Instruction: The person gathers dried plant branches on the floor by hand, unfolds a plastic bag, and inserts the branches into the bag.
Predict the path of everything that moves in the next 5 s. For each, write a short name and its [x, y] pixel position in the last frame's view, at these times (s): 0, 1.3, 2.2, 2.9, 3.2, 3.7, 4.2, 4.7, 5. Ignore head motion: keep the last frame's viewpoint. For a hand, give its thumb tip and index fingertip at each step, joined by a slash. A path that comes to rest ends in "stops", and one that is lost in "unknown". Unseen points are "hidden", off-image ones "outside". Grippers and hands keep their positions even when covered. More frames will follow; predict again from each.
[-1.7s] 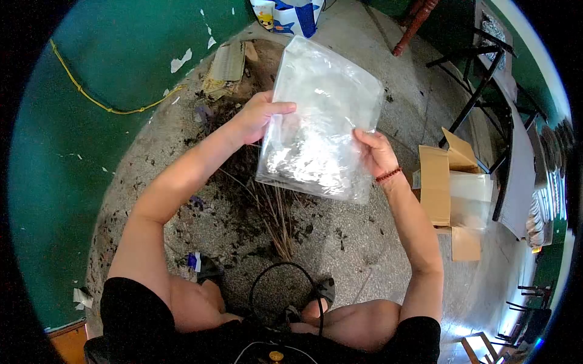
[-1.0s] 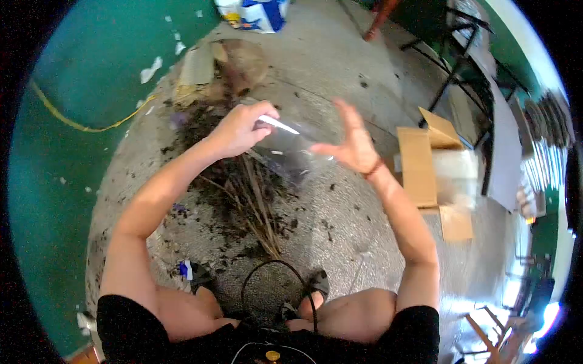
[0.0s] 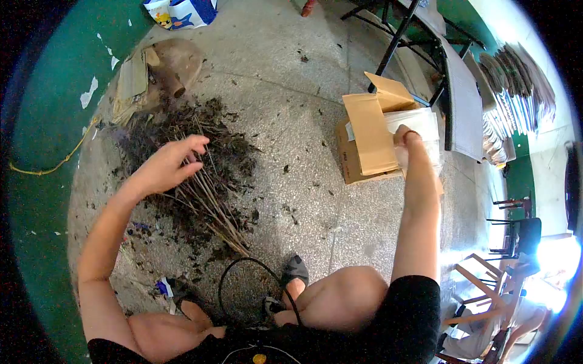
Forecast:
large white plastic bag: hidden hidden hidden hidden hidden [412, 125] [425, 127] [487, 85] [433, 2]
left hand: [198, 166]/[206, 141] [214, 187]/[219, 172] [221, 193]/[227, 179] [221, 194]/[227, 181] [221, 195]/[227, 182] [221, 195]/[227, 182] [225, 198]/[230, 184] [228, 194]/[236, 180] [224, 153]/[251, 119]
right hand: [393, 141]/[396, 141] [438, 130]/[441, 134] [432, 129]/[432, 128] [428, 120]/[428, 118] [424, 119]/[423, 118] [424, 123]/[423, 118] [465, 104]/[463, 103] unknown

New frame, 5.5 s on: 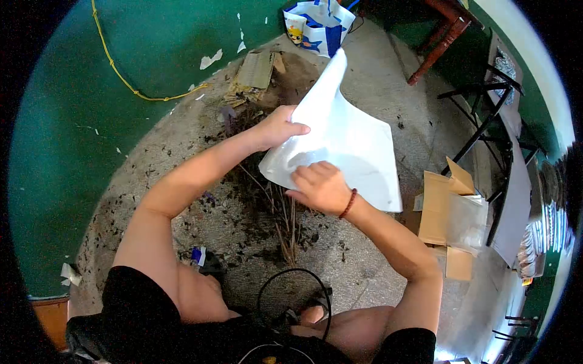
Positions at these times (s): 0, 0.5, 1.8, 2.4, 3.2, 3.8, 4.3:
large white plastic bag: [339, 146] [315, 162] [330, 183] [331, 185] [315, 89] [167, 78] [192, 133]
left hand: [311, 131]/[315, 121] [311, 128]/[313, 132] [327, 148]/[323, 154] [330, 154]/[326, 160] [267, 111]/[261, 90] [158, 84]/[159, 79] [194, 150]/[196, 141]
right hand: [299, 186]/[298, 174] [335, 146]/[334, 148] [326, 155]/[325, 161] [333, 161]/[330, 167] [375, 57]/[373, 51] [205, 70]/[200, 56] [263, 196]/[296, 174]

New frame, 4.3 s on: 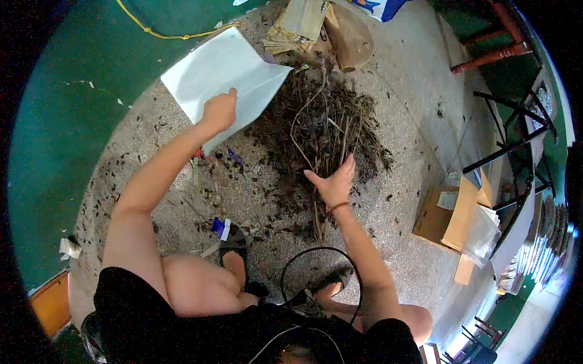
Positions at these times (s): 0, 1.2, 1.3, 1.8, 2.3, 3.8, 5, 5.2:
bundle of dried branches: [321, 141] [358, 145] [353, 146] [336, 138] [332, 141] [335, 144] [342, 134] [343, 135]
left hand: [226, 107]/[229, 95] [314, 156]/[313, 111] [315, 158]/[313, 117] [339, 155]/[309, 120] [319, 139]/[281, 110] [322, 104]/[337, 94] [330, 115]/[307, 114] [342, 143]/[311, 123]
right hand: [311, 174]/[352, 155] [389, 164]/[391, 155] [385, 164]/[385, 156] [325, 168]/[350, 149] [398, 118]/[415, 119] [327, 159]/[363, 148] [346, 160]/[350, 151] [335, 171]/[351, 155]

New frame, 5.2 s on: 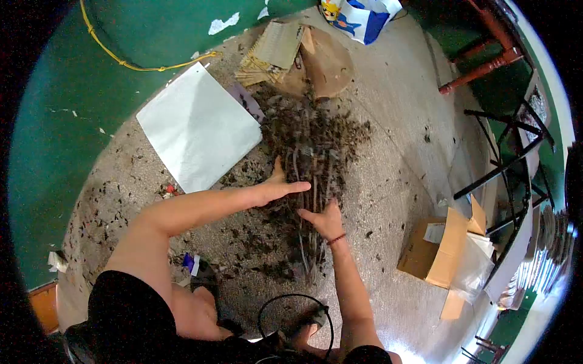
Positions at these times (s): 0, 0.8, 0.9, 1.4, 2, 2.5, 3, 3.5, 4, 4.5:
bundle of dried branches: [310, 173] [301, 174] [297, 176] [313, 177] [304, 183] [297, 179] [292, 187] [289, 183] [292, 184] [291, 192]
left hand: [306, 182]/[279, 160] [302, 177]/[273, 164] [303, 179]/[286, 169] [322, 192]/[286, 158] [317, 200]/[282, 171] [306, 199]/[281, 182] [296, 211]/[282, 198] [227, 184]/[221, 178] [222, 174]/[223, 167] [217, 172]/[219, 167]
right hand: [302, 211]/[321, 193] [343, 151]/[341, 153] [329, 153]/[331, 152] [337, 165]/[327, 161] [299, 188]/[307, 166] [283, 187]/[315, 164] [279, 202]/[310, 162] [284, 193]/[312, 165] [291, 191]/[321, 163] [294, 196]/[317, 166]

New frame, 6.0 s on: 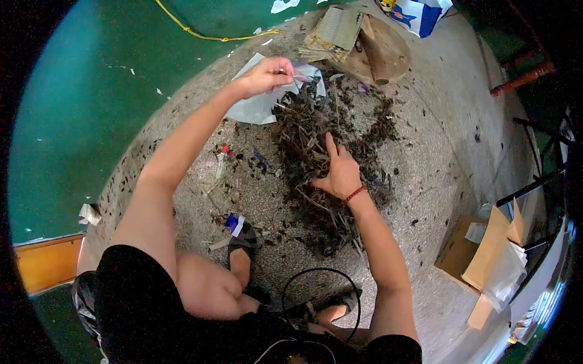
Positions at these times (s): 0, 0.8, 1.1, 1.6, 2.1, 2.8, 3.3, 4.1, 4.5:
large white plastic bag: [266, 92] [305, 66] [322, 73] [328, 70] [321, 76] [315, 77] [305, 82] stops
bundle of dried branches: [321, 164] [331, 168] [332, 166] [326, 167] [326, 170] [329, 171] [319, 178] [324, 184] [329, 194]
left hand: [293, 83]/[291, 83] [296, 124]/[307, 119] [286, 100]/[294, 82] [292, 71]/[274, 62] [285, 92]/[281, 89] [282, 108]/[293, 113] [296, 120]/[309, 125] [300, 128]/[309, 135] [279, 130]/[268, 131]
right hand: [316, 182]/[331, 133] [330, 162]/[356, 123] [342, 159]/[363, 128] [342, 164]/[351, 138] [349, 164]/[358, 138] [360, 166]/[372, 143] [319, 169]/[350, 134] [294, 178]/[322, 132] [361, 145]/[380, 145]

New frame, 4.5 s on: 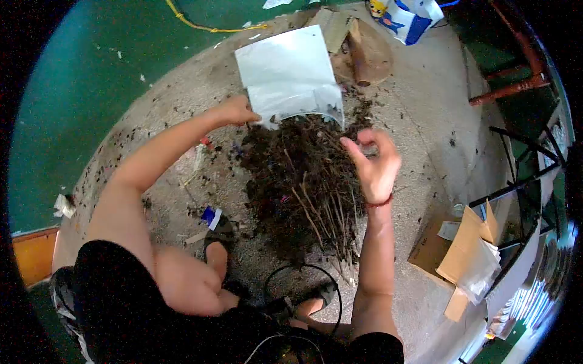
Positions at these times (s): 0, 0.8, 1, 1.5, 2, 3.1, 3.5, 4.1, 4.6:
large white plastic bag: [290, 77] [295, 78] [295, 78] [295, 78] [295, 78] [295, 78] [295, 78] [239, 84] [233, 86]
bundle of dried branches: [305, 182] [305, 182] [305, 182] [305, 182] [307, 185] [285, 186] [281, 184] [268, 184] [269, 185]
left hand: [263, 123]/[250, 124] [352, 180]/[344, 174] [344, 157]/[327, 153] [288, 223]/[257, 214] [296, 191]/[283, 176] [257, 210]/[255, 207] [224, 175]/[219, 173] [233, 130]/[230, 120] [227, 109]/[224, 107]
right hand: [346, 141]/[363, 142] [347, 171]/[368, 182] [362, 150]/[382, 151] [363, 159]/[381, 154] [340, 175]/[340, 160] [287, 201]/[304, 177] [281, 200]/[307, 164] stops

